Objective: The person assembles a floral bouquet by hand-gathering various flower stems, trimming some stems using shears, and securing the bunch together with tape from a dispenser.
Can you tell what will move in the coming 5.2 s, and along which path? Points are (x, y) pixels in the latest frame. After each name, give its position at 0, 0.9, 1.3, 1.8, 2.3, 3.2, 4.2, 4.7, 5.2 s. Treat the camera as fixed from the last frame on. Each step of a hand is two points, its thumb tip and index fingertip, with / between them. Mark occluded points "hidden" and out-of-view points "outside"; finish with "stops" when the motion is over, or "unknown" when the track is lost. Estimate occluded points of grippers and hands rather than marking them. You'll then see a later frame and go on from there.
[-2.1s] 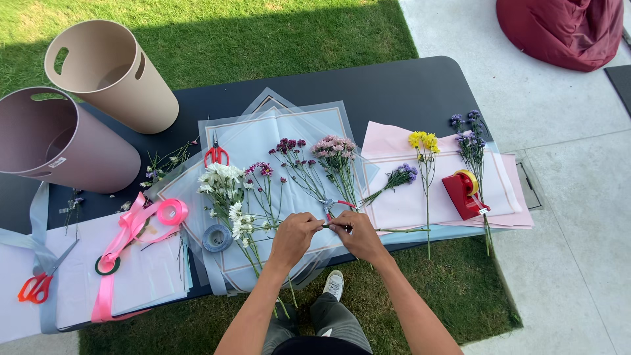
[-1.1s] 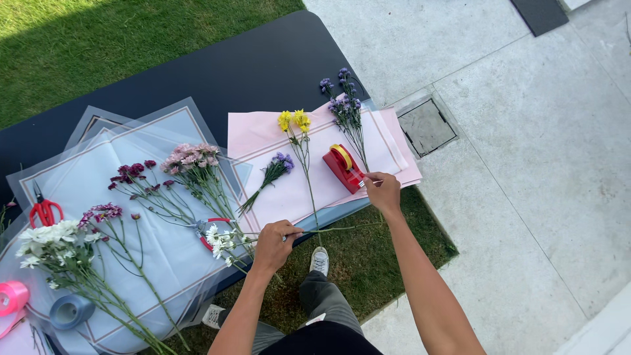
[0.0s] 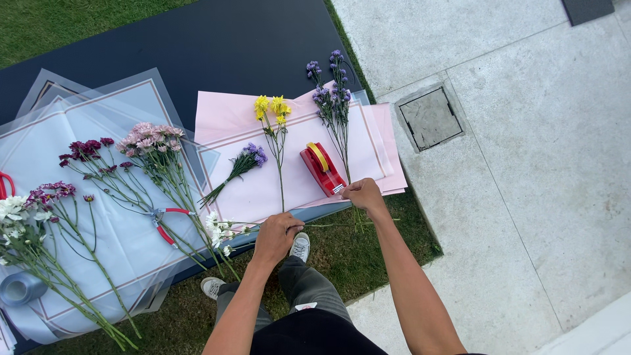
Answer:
white daisy stem: (271, 227) (269, 227) (275, 230) (282, 223) (282, 223) (279, 223) (295, 211) stops
left hand: (299, 223)/(304, 224) (298, 224)/(301, 224) (301, 218)/(303, 220) (302, 213)/(305, 214) (303, 213)/(305, 214) (298, 217)/(304, 215) (301, 208)/(303, 204) stops
right hand: (343, 192)/(341, 193) (345, 196)/(344, 194) (317, 216)/(312, 214) (308, 217)/(307, 218) (306, 213)/(305, 216) (306, 214)/(303, 216) (306, 217)/(312, 210) (308, 212)/(308, 209) (304, 208)/(305, 204)

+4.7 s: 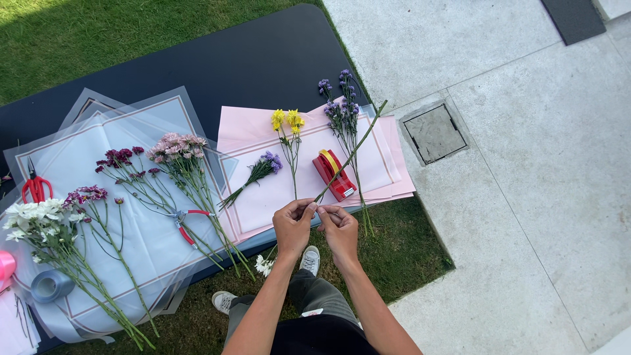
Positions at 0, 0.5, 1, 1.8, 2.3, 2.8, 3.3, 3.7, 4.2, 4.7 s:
white daisy stem: (310, 209) (309, 209) (304, 210) (308, 206) (312, 209) (314, 212) (304, 220) (299, 220) (300, 218) (301, 210)
left hand: (313, 204)/(316, 200) (314, 206)/(317, 201) (305, 206)/(308, 201) (308, 209)/(309, 203) (315, 209)/(313, 204) (320, 212)/(318, 208) (316, 212)/(318, 212) (317, 218)/(321, 221) (311, 207)/(314, 209) (304, 203)/(310, 202)
right hand: (319, 210)/(320, 208) (317, 205)/(317, 202) (319, 211)/(318, 210) (315, 208)/(316, 210) (316, 205)/(317, 206) (319, 206)/(322, 209) (328, 221)/(330, 219) (321, 211)/(319, 206) (319, 211)/(316, 210) (330, 208)/(329, 203)

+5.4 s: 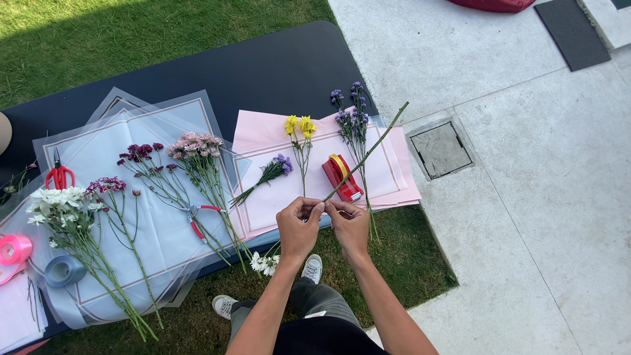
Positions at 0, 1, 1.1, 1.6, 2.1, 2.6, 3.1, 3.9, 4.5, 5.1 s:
white daisy stem: (315, 209) (298, 216) (296, 216) (301, 215) (299, 219) (289, 215) (274, 183) (191, 208) (136, 223) (126, 227)
left hand: (321, 204)/(323, 204) (318, 217)/(323, 214) (316, 216)/(321, 213) (319, 208)/(320, 210) (317, 211)/(321, 212) (314, 211)/(312, 213) (294, 214)/(293, 206) (213, 225)/(215, 220) (159, 250)/(164, 247) (154, 252)/(160, 248)
right hand: (324, 202)/(326, 202) (327, 207)/(323, 204) (326, 208)/(324, 206) (325, 207)/(325, 209) (328, 209)/(327, 207) (320, 210)/(319, 208) (299, 210)/(293, 205) (231, 250)/(226, 245) (138, 224)/(141, 223) (126, 228)/(131, 230)

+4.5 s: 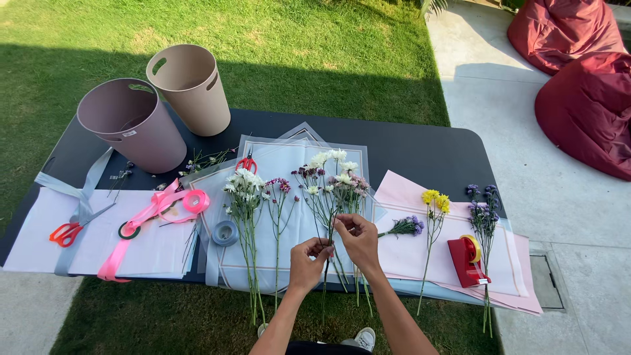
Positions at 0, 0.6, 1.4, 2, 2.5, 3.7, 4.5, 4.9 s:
white daisy stem: (328, 219) (322, 219) (328, 219) (348, 227) (340, 223) (255, 204) (300, 209) (308, 203)
left hand: (331, 248)/(334, 247) (329, 247)/(331, 246) (339, 248)/(338, 246) (320, 272)/(319, 262) outside (294, 230)/(307, 232) (330, 225)/(347, 241) (331, 226)/(344, 230)
right hand: (336, 220)/(334, 221) (329, 219)/(327, 222) (342, 256)/(336, 256) (346, 266)/(342, 264) (346, 263)/(340, 265) (292, 255)/(286, 252) (336, 261)/(331, 256) (341, 255)/(334, 252)

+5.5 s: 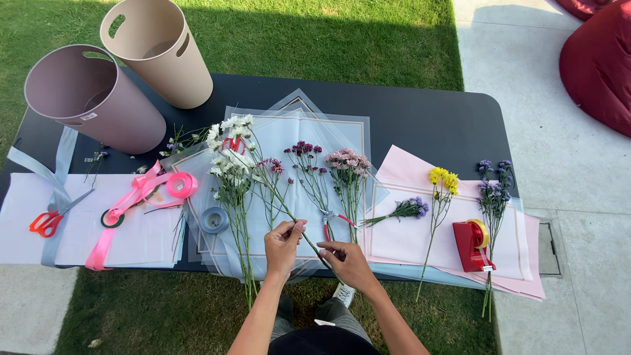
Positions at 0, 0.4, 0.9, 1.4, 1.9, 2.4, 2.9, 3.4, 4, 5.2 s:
white daisy stem: (276, 195) (224, 220) (216, 212) (237, 197) (257, 194) (271, 190) (284, 179) (296, 175) (296, 173) (245, 207)
magenta flower stem: (271, 214) (271, 214) (270, 214) (294, 199) (296, 172) (332, 170) (352, 173) (349, 171) (347, 168) (288, 195)
left hand: (302, 222)/(306, 223) (252, 237)/(255, 235) (237, 240)/(243, 237) (264, 223)/(263, 221) (293, 212)/(295, 213) (317, 211)/(311, 210) (324, 210)/(321, 204) (321, 206)/(323, 200) (318, 203)/(321, 198) (275, 229)/(274, 223)
right hand: (319, 251)/(315, 247) (316, 245)/(314, 241) (272, 259)/(275, 260) (311, 246)/(313, 241) (292, 233)/(288, 236) (303, 227)/(295, 233) (331, 222)/(326, 220) (326, 223)/(319, 220) (324, 221)/(316, 223) (338, 228)/(348, 216)

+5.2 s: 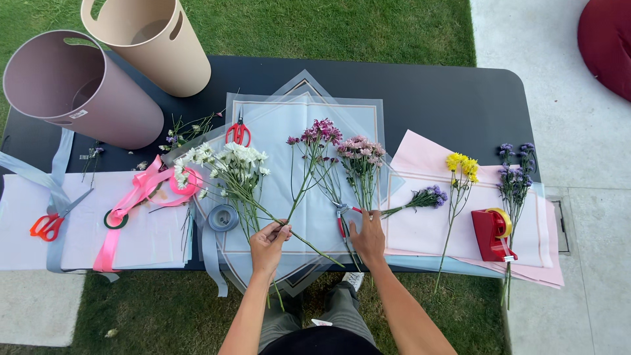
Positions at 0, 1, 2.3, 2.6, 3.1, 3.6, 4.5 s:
white daisy stem: (254, 205) (241, 213) (250, 199) (267, 193) (266, 200) (291, 193) (305, 179)
magenta flower stem: (301, 192) (292, 196) (300, 169) (324, 165) (330, 167) (355, 173) (360, 161)
dark red flower stem: (330, 177) (331, 194) (359, 136) (313, 150) (300, 162) (270, 169) (293, 162)
left hand: (287, 227)/(286, 221) (278, 234)/(276, 228) (292, 208)/(292, 205) (314, 210)/(314, 205) (316, 215)/(316, 208) (322, 219)/(323, 211) (332, 209)/(332, 205)
right hand: (352, 222)/(361, 210) (351, 238)/(354, 228) (368, 217)/(363, 211) (335, 234)/(330, 231) (328, 243)/(322, 239) (347, 232)/(341, 224) (341, 231)/(334, 223)

